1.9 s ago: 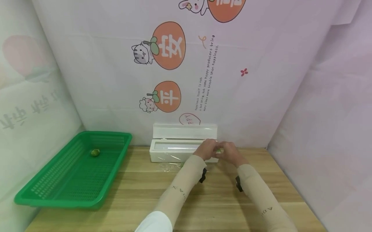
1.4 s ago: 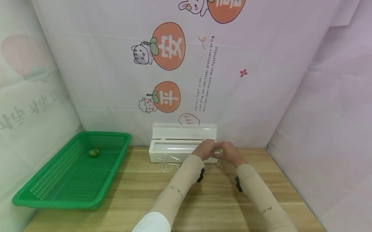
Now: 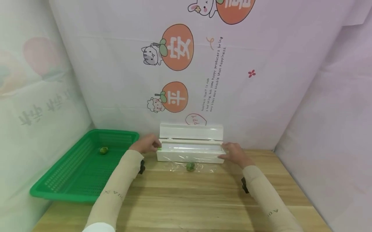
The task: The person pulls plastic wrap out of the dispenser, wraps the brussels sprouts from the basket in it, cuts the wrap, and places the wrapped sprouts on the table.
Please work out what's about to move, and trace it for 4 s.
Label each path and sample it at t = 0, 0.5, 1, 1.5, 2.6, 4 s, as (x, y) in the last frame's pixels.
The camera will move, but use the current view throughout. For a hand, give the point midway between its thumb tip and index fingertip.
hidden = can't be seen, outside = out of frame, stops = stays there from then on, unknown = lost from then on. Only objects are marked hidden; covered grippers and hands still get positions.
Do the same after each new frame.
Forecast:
brussels sprout: (190, 167) (190, 167) (190, 167) (190, 166) (190, 167) (190, 184)
sheet of clear plastic wrap: (191, 167) (191, 167) (191, 167) (186, 165) (189, 166) (191, 187)
left hand: (164, 150) (166, 149) (182, 163) (190, 167) (194, 169) (193, 186)
right hand: (224, 152) (224, 151) (211, 156) (198, 168) (194, 169) (195, 187)

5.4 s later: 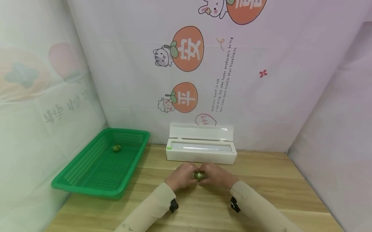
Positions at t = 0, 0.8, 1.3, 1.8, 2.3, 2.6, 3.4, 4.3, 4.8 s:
brussels sprout: (199, 175) (197, 176) (198, 173) (197, 170) (189, 168) (185, 167) (183, 166) (196, 168) (208, 174)
sheet of clear plastic wrap: (199, 175) (197, 175) (198, 173) (204, 171) (199, 168) (197, 168) (196, 165) (198, 169) (207, 174)
left hand: (202, 178) (200, 178) (201, 176) (201, 174) (194, 172) (191, 170) (189, 168) (201, 170) (212, 176)
right hand: (202, 179) (202, 180) (202, 177) (216, 167) (221, 166) (219, 165) (218, 163) (208, 175) unknown

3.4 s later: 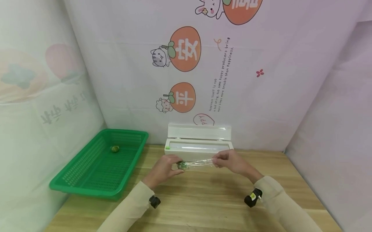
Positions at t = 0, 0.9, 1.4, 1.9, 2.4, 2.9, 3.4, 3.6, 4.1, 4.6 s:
brussels sprout: (181, 166) (194, 167) (206, 173) (208, 178) (194, 169) (199, 170) (201, 175) (202, 176) (203, 174) (205, 170)
sheet of clear plastic wrap: (195, 164) (196, 168) (205, 173) (207, 178) (194, 169) (198, 171) (192, 183) (194, 183) (197, 180) (203, 171)
left hand: (187, 167) (199, 169) (210, 175) (211, 179) (200, 170) (197, 171) (201, 185) (202, 186) (204, 182) (204, 175)
right hand: (216, 162) (206, 174) unknown

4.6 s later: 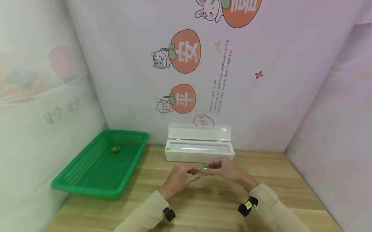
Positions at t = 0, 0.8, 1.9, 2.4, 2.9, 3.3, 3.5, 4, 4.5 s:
brussels sprout: (205, 170) (200, 168) (192, 163) (190, 165) (191, 167) (192, 169) (192, 170) (193, 173) (197, 170)
sheet of clear plastic wrap: (203, 171) (200, 168) (196, 165) (193, 165) (193, 167) (192, 168) (192, 170) (193, 173) (197, 170)
left hand: (204, 175) (205, 171) (199, 165) (195, 166) (194, 168) (196, 170) (196, 171) (198, 174) (203, 174)
right hand: (208, 171) (203, 168) (207, 168) (207, 163) (202, 167) (199, 169) (199, 170) (200, 174) (202, 172)

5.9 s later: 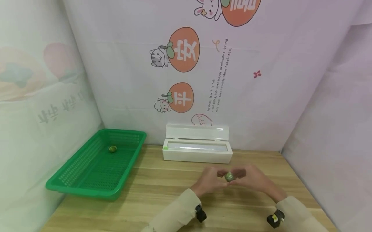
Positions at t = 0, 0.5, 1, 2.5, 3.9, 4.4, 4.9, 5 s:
brussels sprout: (230, 177) (246, 179) (250, 183) (248, 188) stops
sheet of clear plastic wrap: (230, 177) (246, 179) (250, 183) (249, 188) stops
left hand: (234, 179) (250, 181) (253, 187) (205, 166) (179, 152) (180, 150) stops
right hand: (232, 179) (249, 181) (253, 187) (242, 168) (224, 153) stops

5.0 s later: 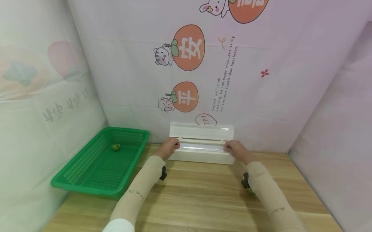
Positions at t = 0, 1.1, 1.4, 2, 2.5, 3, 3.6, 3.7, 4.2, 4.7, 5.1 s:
sheet of clear plastic wrap: (202, 147) (203, 142) (203, 142) (204, 139) (205, 139) (205, 142) (204, 172) (203, 175) stops
left hand: (183, 148) (180, 142) (179, 141) (180, 139) (179, 138) (177, 140) (178, 187) (178, 192) (178, 194) (176, 194) (176, 188)
right hand: (229, 151) (232, 144) (232, 142) (236, 138) (239, 136) (243, 141) (240, 190) (239, 195) (232, 197) (236, 200) (236, 194)

